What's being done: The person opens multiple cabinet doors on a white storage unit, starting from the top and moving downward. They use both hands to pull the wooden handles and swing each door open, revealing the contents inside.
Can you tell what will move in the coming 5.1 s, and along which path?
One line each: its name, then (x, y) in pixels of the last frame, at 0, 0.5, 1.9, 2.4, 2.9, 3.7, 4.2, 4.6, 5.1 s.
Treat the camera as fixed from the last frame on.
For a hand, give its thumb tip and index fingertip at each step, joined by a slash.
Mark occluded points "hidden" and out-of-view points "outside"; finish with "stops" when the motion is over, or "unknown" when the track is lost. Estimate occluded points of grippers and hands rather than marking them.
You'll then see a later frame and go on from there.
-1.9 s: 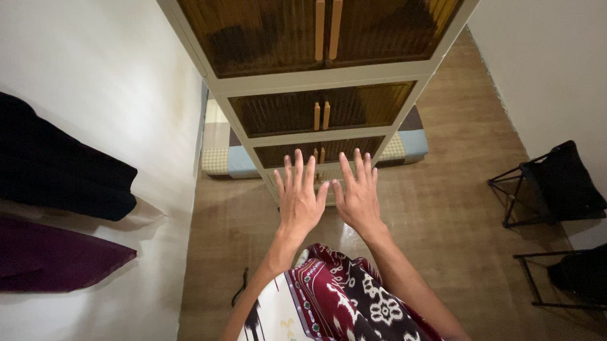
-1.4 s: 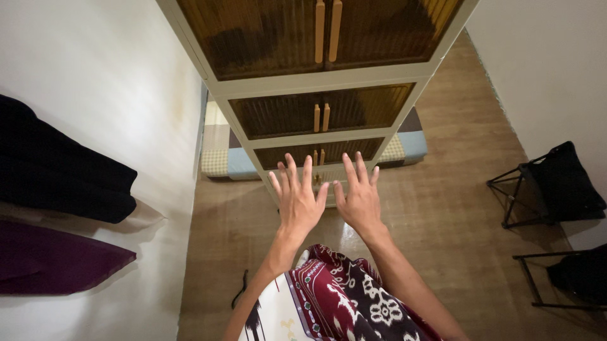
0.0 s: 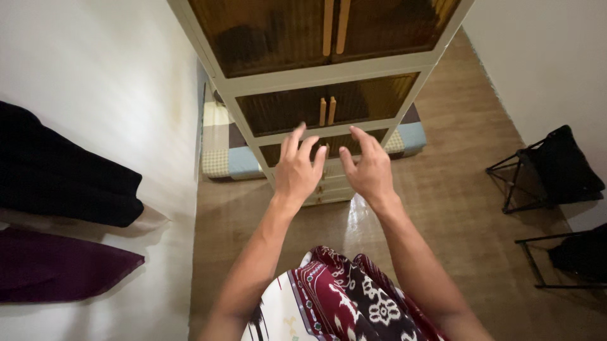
ribbed amber cabinet door with wooden handle: (393, 21) (393, 21) (393, 21) (393, 21) (393, 21) (407, 13) (413, 12) (415, 11) (417, 6)
left hand: (324, 147)/(315, 136) (341, 130)/(331, 113) (333, 95)/(332, 88) (331, 92)/(336, 89) (327, 86)/(335, 89) (329, 88)/(337, 91) (332, 88)/(338, 89) (331, 83)/(339, 91) (334, 80)/(344, 91)
right hand: (343, 148)/(353, 127) (348, 126)/(365, 100) (337, 54)/(347, 53) (333, 59)/(347, 55) (335, 57)/(349, 55) (337, 57)/(352, 53) (340, 57)/(354, 54) (342, 57)/(357, 54) (346, 54)/(361, 56)

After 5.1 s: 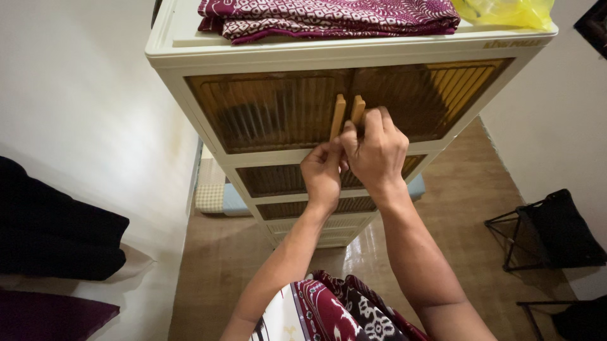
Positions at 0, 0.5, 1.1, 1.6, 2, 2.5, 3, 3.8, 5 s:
ribbed amber cabinet door with wooden handle: (417, 102) (419, 105) (417, 113) (431, 120) (456, 128) (507, 143) (533, 164) (547, 160) (553, 159)
left hand: (337, 140)/(347, 150) (336, 137)/(341, 151) (342, 161)/(340, 156) (354, 178)/(357, 169) (383, 193)/(387, 189) (448, 229)/(451, 223) (510, 255)/(513, 249) (569, 258)/(569, 249) (577, 229)/(575, 217)
right hand: (350, 121)/(364, 123) (350, 129)/(364, 130) (361, 143)/(365, 141) (371, 172)/(384, 157) (406, 194)/(423, 180) (473, 224)/(494, 217) (549, 255)/(563, 245) outside outside

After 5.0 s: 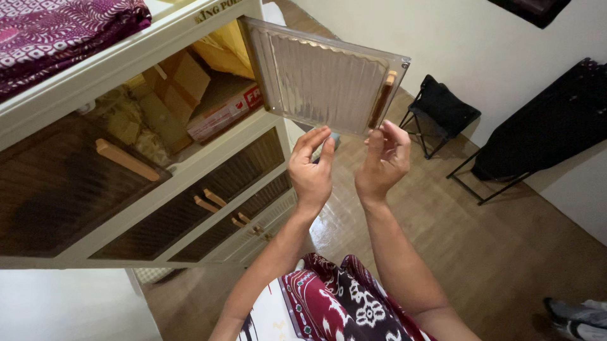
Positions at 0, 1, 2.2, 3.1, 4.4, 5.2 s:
ribbed amber cabinet door with wooden handle: (325, 81) (322, 81) (214, 156) stops
ribbed amber cabinet door with wooden handle: (62, 189) (62, 189) (62, 189) (62, 189) (0, 256) (1, 253)
left hand: (331, 140)/(328, 130) (354, 151)/(341, 134) (257, 173)/(245, 165) (90, 244)/(80, 244) (66, 244)/(53, 252) (66, 244)/(54, 251)
right hand: (377, 131)/(385, 122) (374, 137)/(380, 135) (277, 176)/(285, 164) (126, 213)/(121, 202) (65, 229)/(64, 220) (69, 226)/(73, 216)

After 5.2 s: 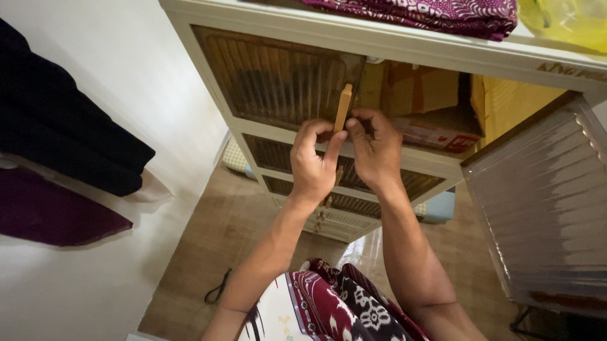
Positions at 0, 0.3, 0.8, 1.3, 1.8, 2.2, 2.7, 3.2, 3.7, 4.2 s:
ribbed amber cabinet door with wooden handle: (281, 81) (282, 78) (282, 78) (273, 87) (255, 95) (236, 95) (212, 96) (195, 108) (174, 100) (170, 97)
left hand: (345, 133)/(332, 128) (344, 132)/(332, 127) (343, 141)/(331, 136) (321, 173)/(312, 165) (279, 202)/(270, 187) (239, 218)/(229, 201) (179, 226)/(169, 220) (119, 224)/(111, 215) (79, 212)/(75, 204) (58, 203)/(59, 192)
right hand: (352, 119)/(355, 113) (351, 120)/(354, 113) (349, 127)/(352, 121) (337, 154)/(336, 152) (303, 171)/(299, 166) (258, 186)/(257, 181) (198, 199)/(194, 188) (138, 192)/(139, 183) (107, 181)/(107, 167) (99, 172)/(96, 158)

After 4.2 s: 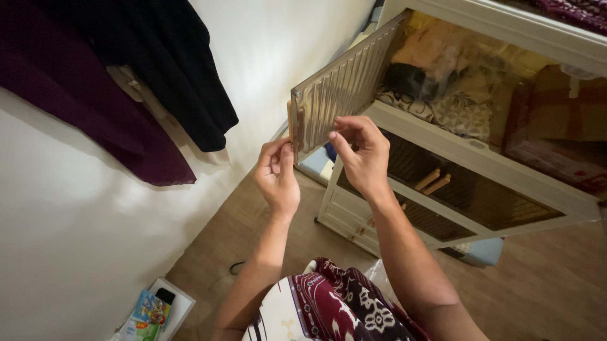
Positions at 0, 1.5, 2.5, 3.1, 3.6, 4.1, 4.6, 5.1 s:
ribbed amber cabinet door with wooden handle: (343, 93) (359, 85) (350, 106) stops
ribbed amber cabinet door with wooden handle: (493, 202) (493, 202) (493, 202) (493, 202) (493, 202) (493, 202) (544, 254) (548, 258)
left hand: (287, 148)/(288, 139) (306, 152)/(294, 147) (438, 195)/(442, 190) (495, 234)/(499, 236) (483, 232)/(493, 243) (484, 233)/(489, 245) (477, 232)/(482, 238) (483, 237)/(490, 238)
right hand: (332, 134)/(338, 121) (345, 133)/(351, 113) (456, 194)/(458, 192) (532, 249)/(536, 249) (526, 242)/(535, 243) (515, 235)/(522, 235) (518, 232)/(528, 235) (528, 233)/(533, 238)

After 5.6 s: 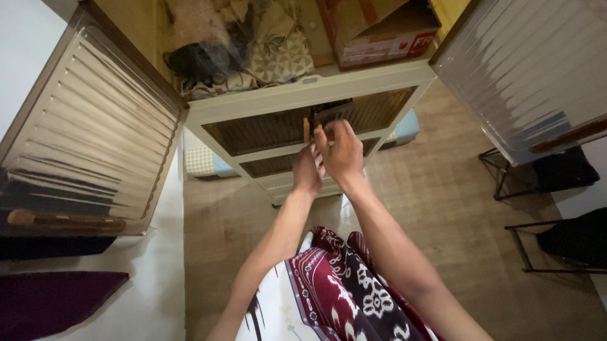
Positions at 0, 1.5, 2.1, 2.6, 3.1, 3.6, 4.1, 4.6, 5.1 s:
ribbed amber cabinet door with wooden handle: (364, 114) (397, 139) (414, 158) (441, 164) (464, 162) (478, 154) (486, 152) stops
left hand: (311, 141)/(322, 136) (356, 189)/(359, 192) (385, 207)/(384, 208) (427, 213)/(418, 191) (457, 200)/(452, 175) (473, 193)/(471, 165) (482, 190)/(484, 161) stops
right hand: (317, 129)/(327, 129) (366, 184)/(388, 183) (400, 208)/(423, 209) (453, 216)/(477, 214) (490, 211)/(500, 215) (517, 199)/(522, 198) (528, 194)/(534, 193) (523, 193)/(525, 195) (506, 194)/(509, 198)

